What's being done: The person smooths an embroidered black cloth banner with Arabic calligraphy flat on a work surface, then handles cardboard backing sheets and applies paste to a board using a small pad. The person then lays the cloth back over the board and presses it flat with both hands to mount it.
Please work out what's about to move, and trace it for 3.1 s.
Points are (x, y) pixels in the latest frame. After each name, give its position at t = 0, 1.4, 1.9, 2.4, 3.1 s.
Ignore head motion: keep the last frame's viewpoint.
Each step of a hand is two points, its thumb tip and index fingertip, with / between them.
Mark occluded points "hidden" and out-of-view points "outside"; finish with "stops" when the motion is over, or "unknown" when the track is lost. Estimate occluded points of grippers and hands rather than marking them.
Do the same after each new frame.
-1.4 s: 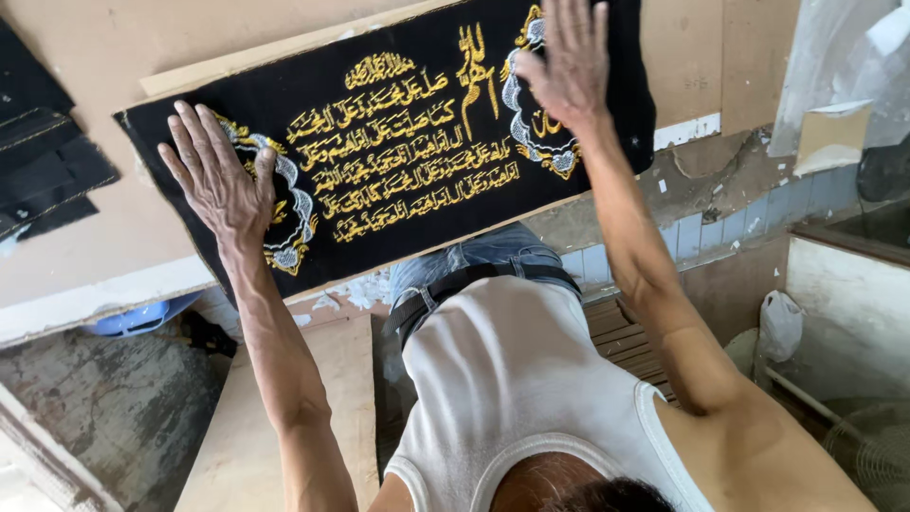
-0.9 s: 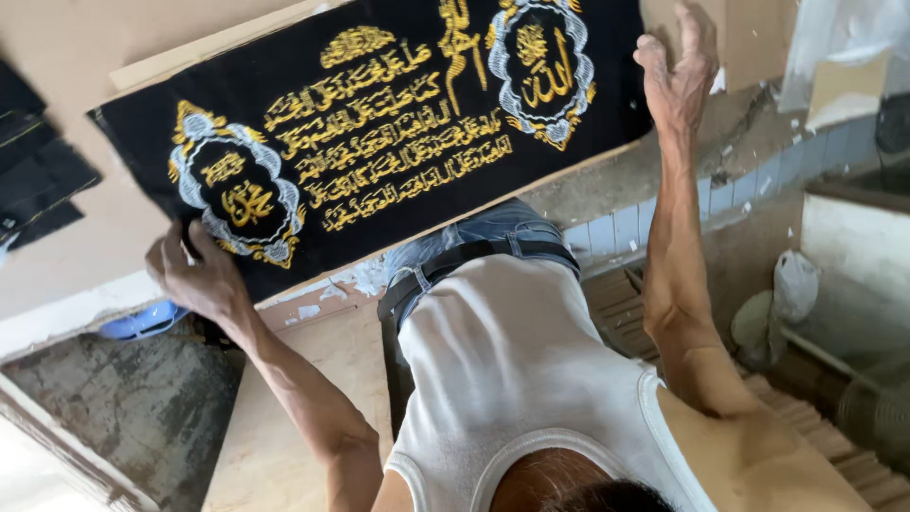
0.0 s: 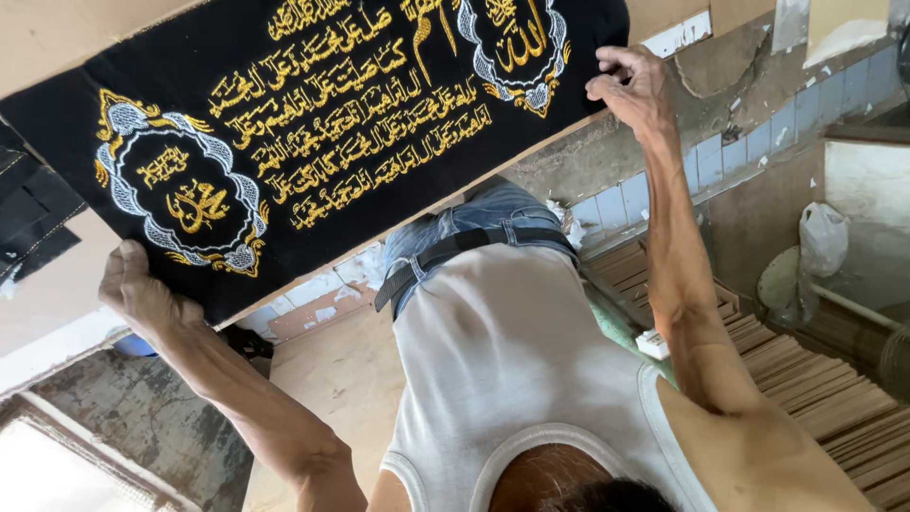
left hand: (130, 248)/(150, 266) outside (570, 235)/(593, 223) (538, 275)/(547, 256) (262, 269)/(257, 247)
right hand: (599, 84)/(604, 53) outside outside outside (362, 243)/(336, 231)

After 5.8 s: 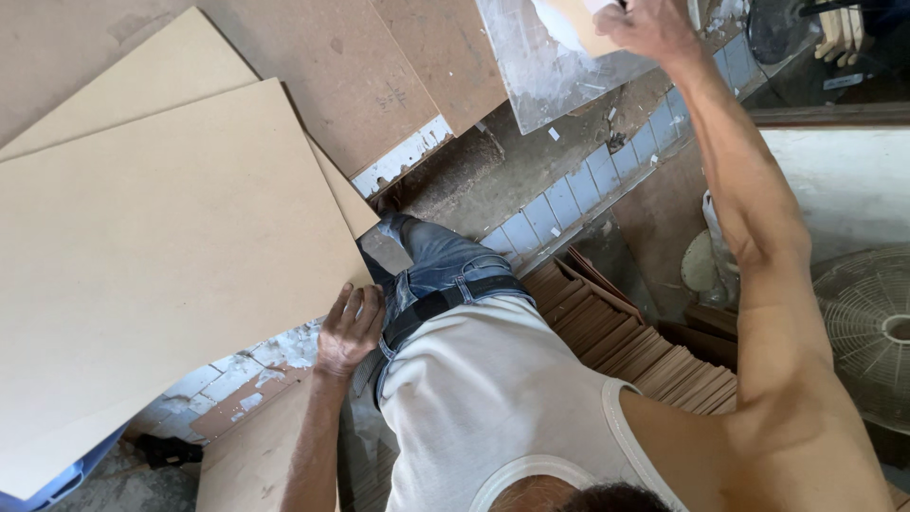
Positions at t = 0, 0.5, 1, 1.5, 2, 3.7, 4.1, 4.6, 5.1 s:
large tan backing board: (156, 263) (154, 264) (289, 219) (280, 263) (284, 282) (315, 278) (279, 297) (237, 318) (213, 313)
small cardboard paste spreader: (580, 23) (513, 107) (219, 200) (410, 153) (437, 252) hidden (443, 315) (542, 181) (458, 191)
left hand: (374, 299)/(377, 290) (321, 292)/(326, 285) (353, 272)/(362, 273) (274, 306)/(279, 286) (280, 331)/(286, 320) (232, 327)/(253, 304) (261, 330)/(274, 306) (268, 365)/(290, 353) (117, 491)/(131, 477)
right hand: (599, 22)/(597, 8) (542, 125)/(521, 93) (276, 197)/(282, 194) (428, 146)/(428, 146) (451, 243)/(432, 241) (421, 148)/(445, 157) (473, 316)/(476, 312) (568, 198)/(565, 199) (478, 186)/(473, 188)

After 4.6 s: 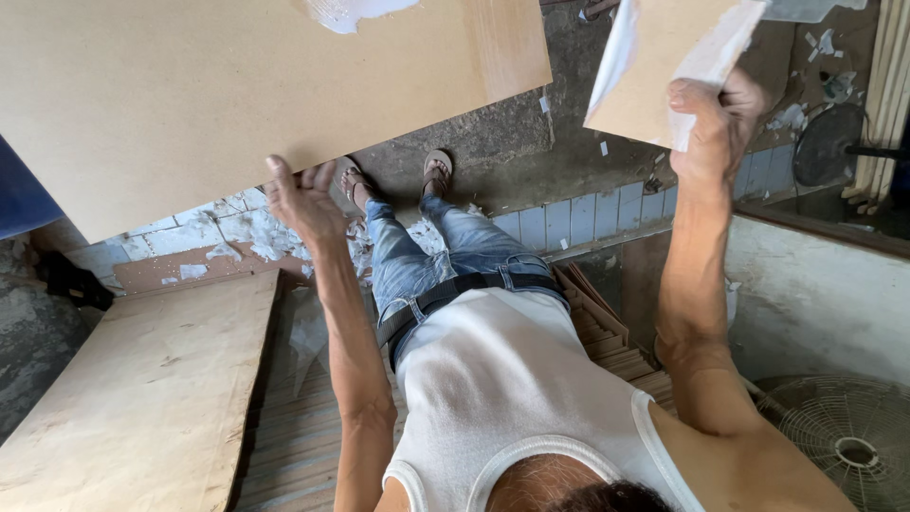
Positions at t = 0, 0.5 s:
large tan backing board: (263, 88) (234, 79)
small cardboard paste spreader: (668, 68) (567, 56)
left hand: (269, 162)/(296, 166) (21, 206)/(44, 206)
right hand: (685, 99)/(682, 98) (592, 57)/(585, 59)

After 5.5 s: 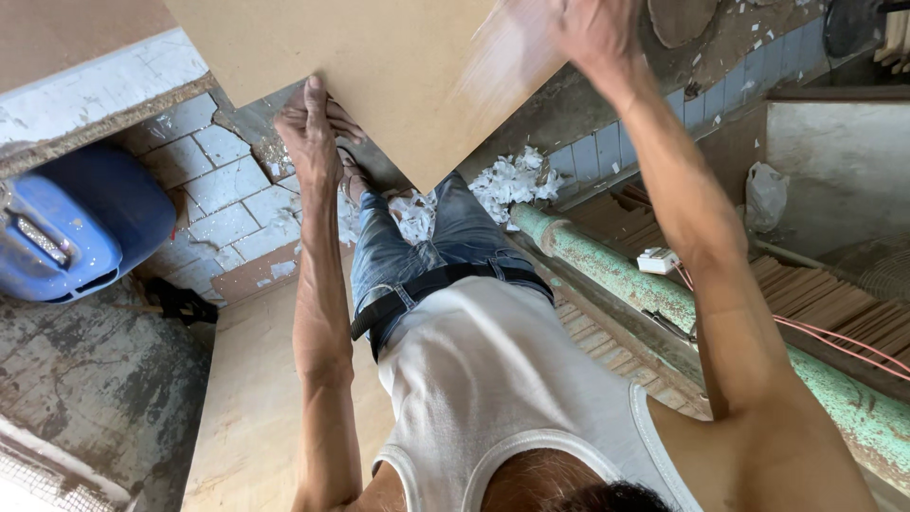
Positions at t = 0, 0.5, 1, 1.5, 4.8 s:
large tan backing board: (419, 64) (435, 93) (438, 87) (447, 73) (431, 63)
small cardboard paste spreader: hidden (450, 87) (474, 92) (414, 168) hidden
left hand: (311, 79)/(341, 102) (320, 69)/(347, 81) (335, 62)/(354, 63) (334, 62)/(354, 68) (318, 66)/(334, 76)
right hand: (535, 24)/(538, 24) (468, 124)/(464, 116) (478, 118)/(487, 108) (432, 173)/(426, 154) (563, 13)/(574, 37)

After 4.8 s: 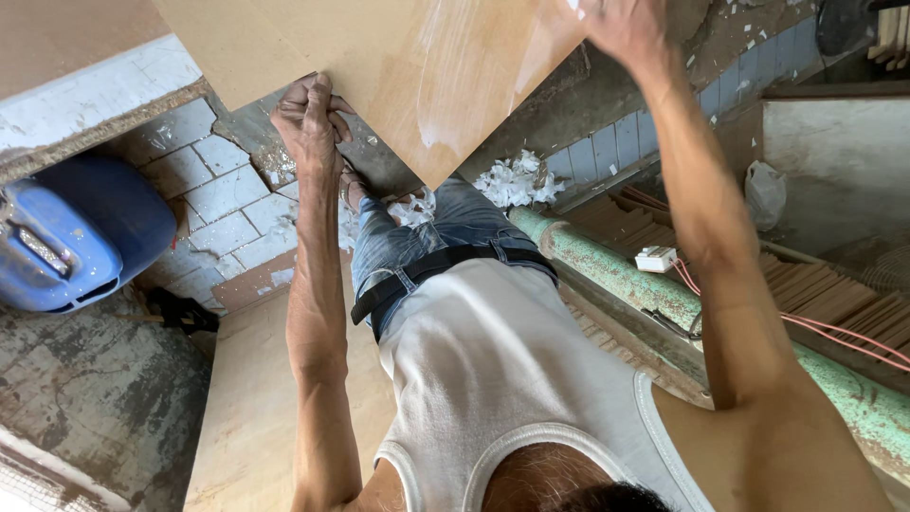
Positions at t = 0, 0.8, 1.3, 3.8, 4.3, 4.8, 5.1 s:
large tan backing board: (434, 64) (451, 51) (428, 38) hidden (451, 47) (524, 60) (511, 40)
small cardboard paste spreader: hidden (460, 137) outside (493, 158) (557, 114) (615, 88) (652, 71)
left hand: (322, 69)/(337, 80) (329, 65)/(346, 80) (306, 57)/outside unknown
right hand: (564, 12)/(576, 36) (489, 129)/(492, 129) outside (512, 177)/(518, 180) (573, 122)/(566, 112) unknown

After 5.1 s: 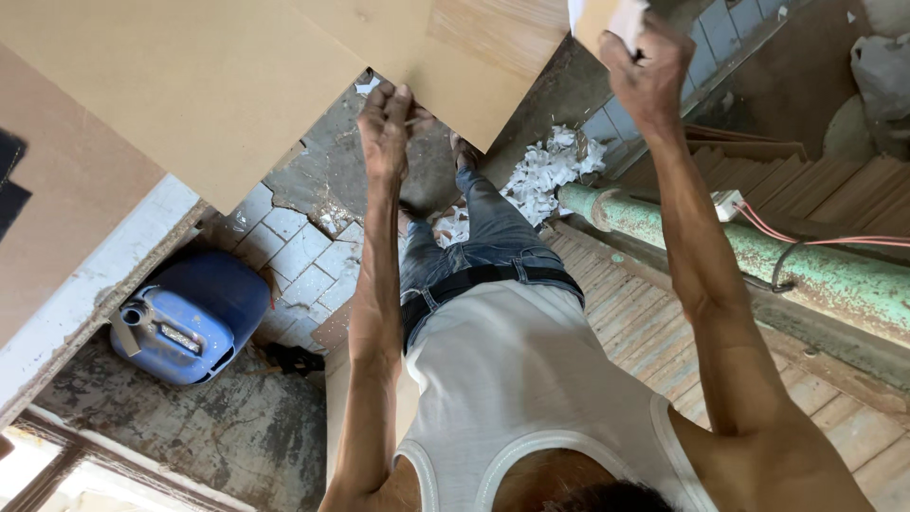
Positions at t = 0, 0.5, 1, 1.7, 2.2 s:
large tan backing board: (448, 54) (441, 39) (454, 35) (366, 30) (326, 21)
small cardboard paste spreader: (604, 23) (596, 42) (490, 174) outside (732, 13)
left hand: (406, 85)/(413, 87) (391, 68)/(402, 72) (412, 59)/(418, 50) (449, 80)/(453, 73) (428, 50)/(433, 50)
right hand: (608, 32)/(609, 46) (610, 69)/(608, 61) (526, 160)/(527, 162) (767, 21)/(760, 22) (739, 35)/(739, 26)

